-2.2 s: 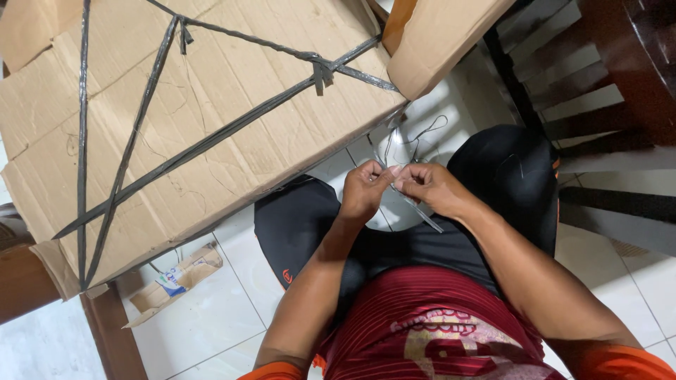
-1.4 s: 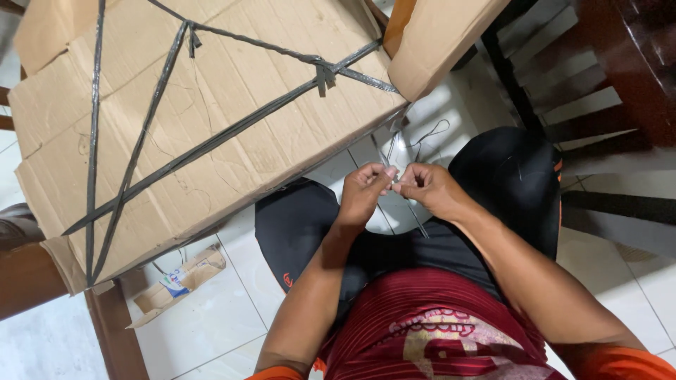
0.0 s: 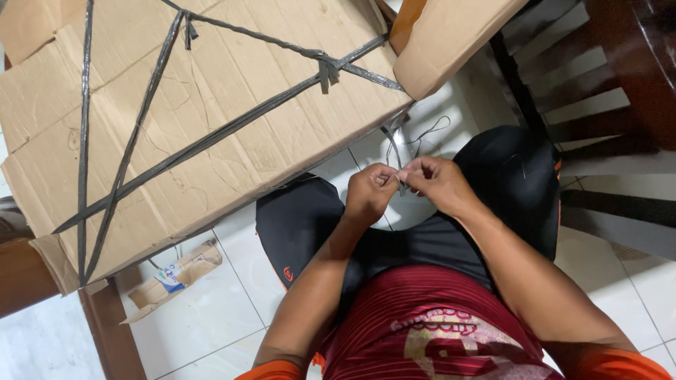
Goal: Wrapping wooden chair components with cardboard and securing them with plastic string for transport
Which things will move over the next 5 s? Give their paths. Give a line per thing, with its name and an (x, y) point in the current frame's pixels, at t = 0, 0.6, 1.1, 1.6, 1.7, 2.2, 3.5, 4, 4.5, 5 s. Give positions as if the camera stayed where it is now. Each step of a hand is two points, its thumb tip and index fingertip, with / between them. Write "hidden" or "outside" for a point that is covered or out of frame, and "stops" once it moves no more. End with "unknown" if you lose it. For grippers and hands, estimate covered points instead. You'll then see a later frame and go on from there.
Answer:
black plastic string piece: (400, 175) (402, 175) (401, 176) (408, 174) (412, 150) (452, 173) (206, 109) (213, 114) (238, 86) (263, 85)
left hand: (396, 179)/(401, 175) (395, 180)/(397, 180) (395, 179)/(397, 179) (384, 174)/(382, 173) (374, 171)/(375, 170) (352, 203)/(352, 206) (225, 145)/(201, 144) (233, 148)/(206, 140) (199, 177)/(181, 163) (202, 203)/(197, 186)
right hand: (403, 174)/(406, 172) (405, 179)/(408, 175) (403, 180)/(408, 177) (445, 145)/(444, 145) (491, 138)/(483, 136) (582, 160)/(572, 158) (267, 122)/(268, 129) (280, 121)/(275, 123) (286, 101)/(297, 98) (295, 110)/(294, 102)

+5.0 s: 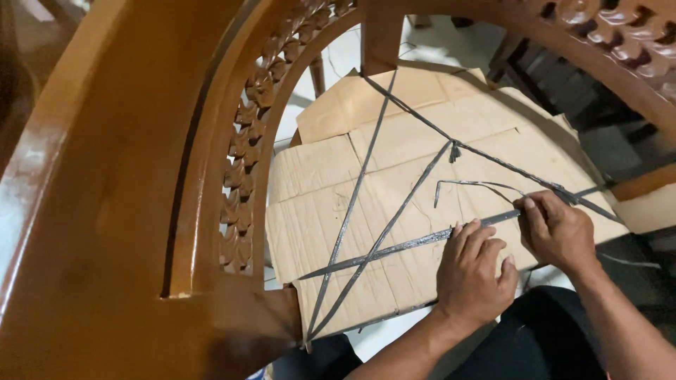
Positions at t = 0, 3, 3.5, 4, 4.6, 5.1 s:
black plastic string piece: (491, 186) hidden hidden (470, 167) (469, 185) hidden
folded cardboard strip: hidden (181, 290) (162, 318) (158, 311) outside outside
left hand: (509, 260)/(503, 246) (143, 359)/(105, 361) (189, 359)/(156, 342) (192, 308)/(157, 318) outside outside

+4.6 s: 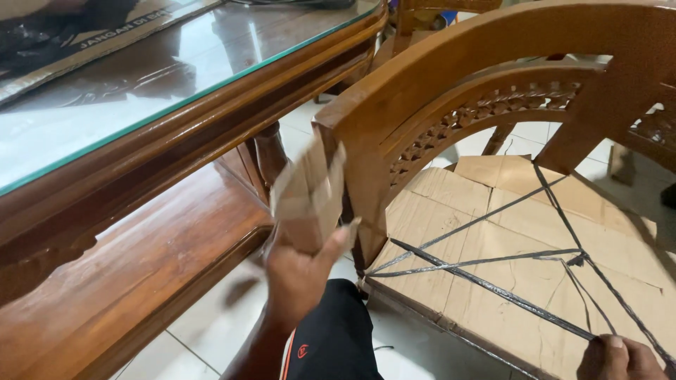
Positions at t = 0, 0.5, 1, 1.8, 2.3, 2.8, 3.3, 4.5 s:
black plastic string piece: (587, 299) hidden hidden (583, 292) (583, 295) (584, 295) (583, 297) (523, 230)
folded cardboard strip: (309, 201) (336, 226) (328, 193) (323, 179) (348, 194) (329, 174) (335, 176) (341, 165)
left hand: (342, 229)/(325, 206) (417, 281)/(419, 284) (360, 262)/(378, 240) (341, 204)/(288, 166) (369, 204)/(332, 186) (353, 189)/(319, 164) (356, 193)/(320, 167) (368, 174)/(332, 163)

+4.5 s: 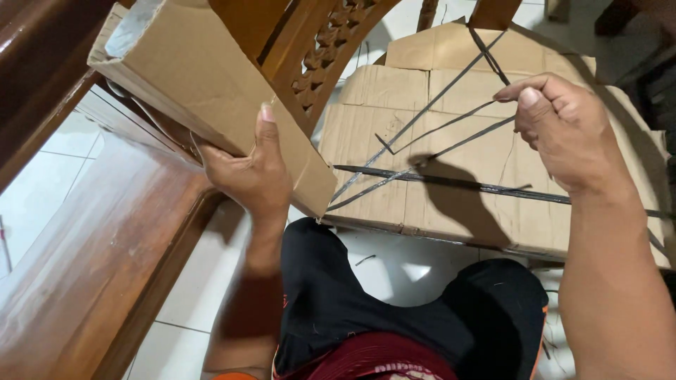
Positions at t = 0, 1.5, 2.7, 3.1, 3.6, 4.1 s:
black plastic string piece: (465, 116) (493, 107) (326, 136) (324, 148) (335, 151) (301, 92)
folded cardboard strip: (222, 106) (230, 111) (222, 118) (257, 113) (267, 121) (253, 120)
left hand: (263, 106)/(209, 105) (265, 113)/(229, 112) (205, 142)/(236, 106) (229, 99)/(227, 59) (228, 74)/(230, 57) (215, 83)/(220, 82)
right hand: (519, 94)/(501, 105) (509, 125)/(513, 128) (281, 63)/(270, 57) (284, 85)/(270, 86) (295, 85)/(281, 95) (277, 98)/(293, 70)

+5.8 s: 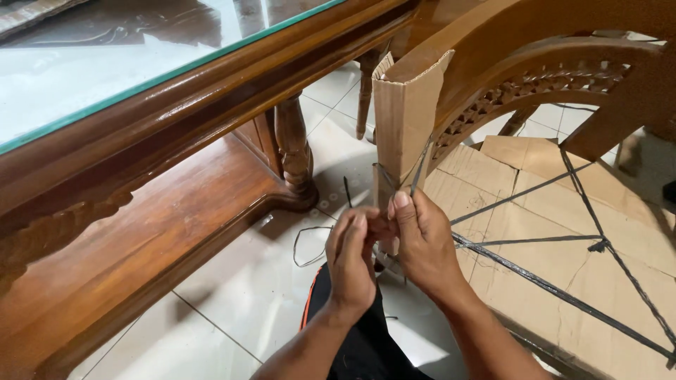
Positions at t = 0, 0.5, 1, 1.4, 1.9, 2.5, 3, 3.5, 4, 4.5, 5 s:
black plastic string piece: (410, 182) (408, 179) (396, 176) (391, 171) (395, 170) (398, 177) (400, 179) (401, 173) (410, 177) (404, 166) (428, 155)
left hand: (367, 219)/(384, 219) (401, 175)/(418, 179) (391, 176)/(398, 196) (404, 189)/(405, 199) (394, 197)/(405, 197) (393, 178)/(397, 189) (400, 182)/(400, 192) (391, 179)/(393, 169) (396, 189)/(385, 172) (367, 180)/(371, 178) (419, 185)/(421, 189)
right hand: (399, 195)/(393, 220) (397, 217)/(393, 235) (399, 234)/(396, 249) (396, 181)/(392, 172) (417, 160)/(400, 172) (406, 229)/(397, 235) (419, 189)/(408, 175) (427, 181)/(410, 181) (429, 163)/(419, 172) (474, 136)/(454, 149) (459, 143)/(444, 151)

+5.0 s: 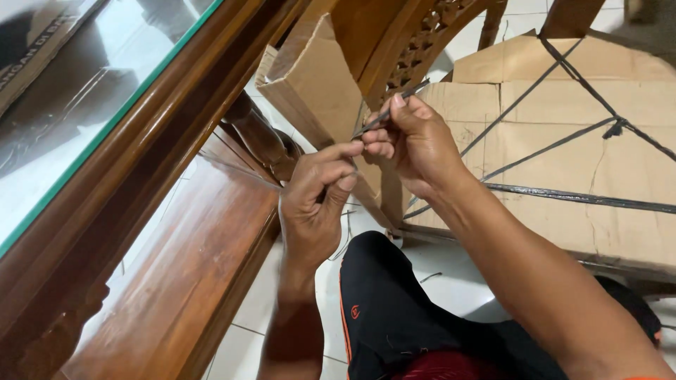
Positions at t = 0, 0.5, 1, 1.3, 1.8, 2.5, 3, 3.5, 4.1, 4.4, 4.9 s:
black plastic string piece: (361, 131) (373, 148) (362, 145) (346, 133) (333, 133) (350, 146) (344, 157) (344, 156) (343, 158) (343, 156) (349, 154)
left hand: (349, 173)/(356, 174) (368, 152)/(368, 139) (362, 150)/(365, 143) (351, 143)/(349, 134) (350, 160)/(329, 144) (337, 160)/(332, 160) (335, 166)/(341, 169) (345, 171)/(345, 162) (336, 169)/(341, 166) (336, 169)/(341, 165) (320, 171)/(325, 166)
right hand: (398, 99)/(387, 113) (402, 145)/(387, 158) (378, 128)/(368, 137) (360, 150)/(355, 132) (355, 148)/(343, 143) (352, 157)/(355, 160) (352, 159)/(355, 163) (354, 157)/(357, 160) (352, 166)/(352, 163) (359, 164)/(357, 159) (395, 147)/(397, 144)

